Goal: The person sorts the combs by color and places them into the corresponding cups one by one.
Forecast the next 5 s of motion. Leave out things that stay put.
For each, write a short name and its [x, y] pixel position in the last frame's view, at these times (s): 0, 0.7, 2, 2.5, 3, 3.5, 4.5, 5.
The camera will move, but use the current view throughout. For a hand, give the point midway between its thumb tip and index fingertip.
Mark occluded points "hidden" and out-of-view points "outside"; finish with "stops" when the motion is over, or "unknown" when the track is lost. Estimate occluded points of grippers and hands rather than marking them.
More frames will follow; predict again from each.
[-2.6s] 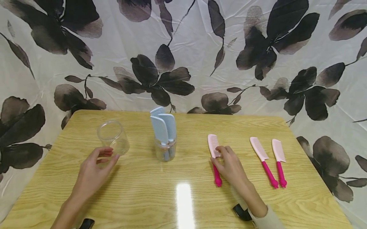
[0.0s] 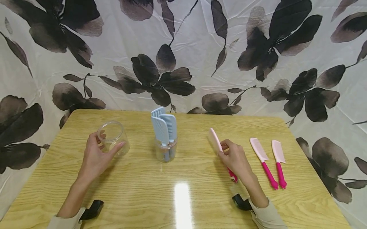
pink comb with magenta handle: [223, 155] [219, 151] [188, 152] [170, 148] [160, 140] [146, 135] [130, 120] [122, 119]
right hand: [213, 148] [212, 146] [182, 150] [165, 147] [155, 139] [142, 136] [127, 120] [119, 118]

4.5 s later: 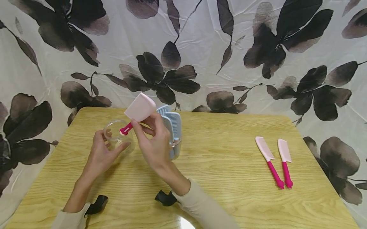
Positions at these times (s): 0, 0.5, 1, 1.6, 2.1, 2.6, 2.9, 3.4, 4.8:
pink comb with magenta handle: [135, 118] [128, 116] [125, 120] [123, 124] [121, 122] [110, 133] stops
right hand: [132, 118] [125, 116] [123, 119] [119, 121] [121, 123] [118, 134] [123, 139] [138, 144] [181, 150]

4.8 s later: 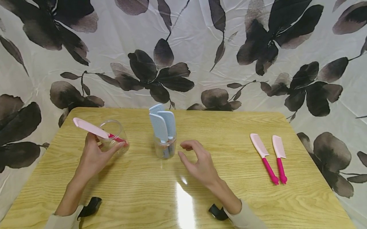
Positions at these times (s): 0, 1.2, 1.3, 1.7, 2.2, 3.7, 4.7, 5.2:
pink comb with magenta handle: [264, 158] [264, 158] [264, 158] [264, 158] [264, 158] [262, 157] [256, 152] [246, 149]
right hand: [175, 149] [222, 140] [225, 139] [237, 136] [248, 137] [250, 149] [246, 142] [239, 140]

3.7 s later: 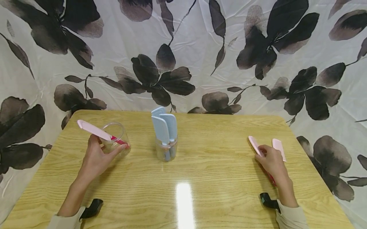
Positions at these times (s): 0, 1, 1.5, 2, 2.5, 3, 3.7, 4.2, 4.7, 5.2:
pink comb with magenta handle: [262, 159] [256, 153] [247, 150] [238, 147] [225, 147] [210, 149] [183, 151] [167, 150] [154, 146] [144, 136]
right hand: [251, 151] [247, 144] [239, 143] [230, 143] [218, 144] [202, 146] [177, 149] [160, 147] [148, 144] [139, 135]

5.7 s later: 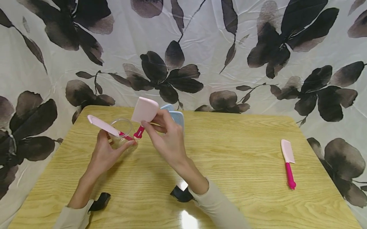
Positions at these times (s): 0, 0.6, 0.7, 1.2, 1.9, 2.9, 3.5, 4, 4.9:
pink comb with magenta handle: [144, 121] [134, 111] [133, 112] [128, 114] [121, 120] [118, 126] stops
right hand: [141, 119] [132, 108] [131, 109] [125, 111] [117, 115] [114, 122] [121, 128] [128, 137] [159, 146]

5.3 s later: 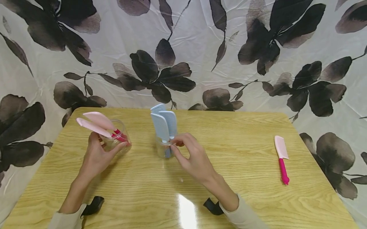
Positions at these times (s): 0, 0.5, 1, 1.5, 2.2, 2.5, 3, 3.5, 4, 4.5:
right hand: [167, 144] [187, 141] [206, 136] [220, 131] [243, 127] [253, 128] [266, 132] [271, 141] [271, 145] [270, 145]

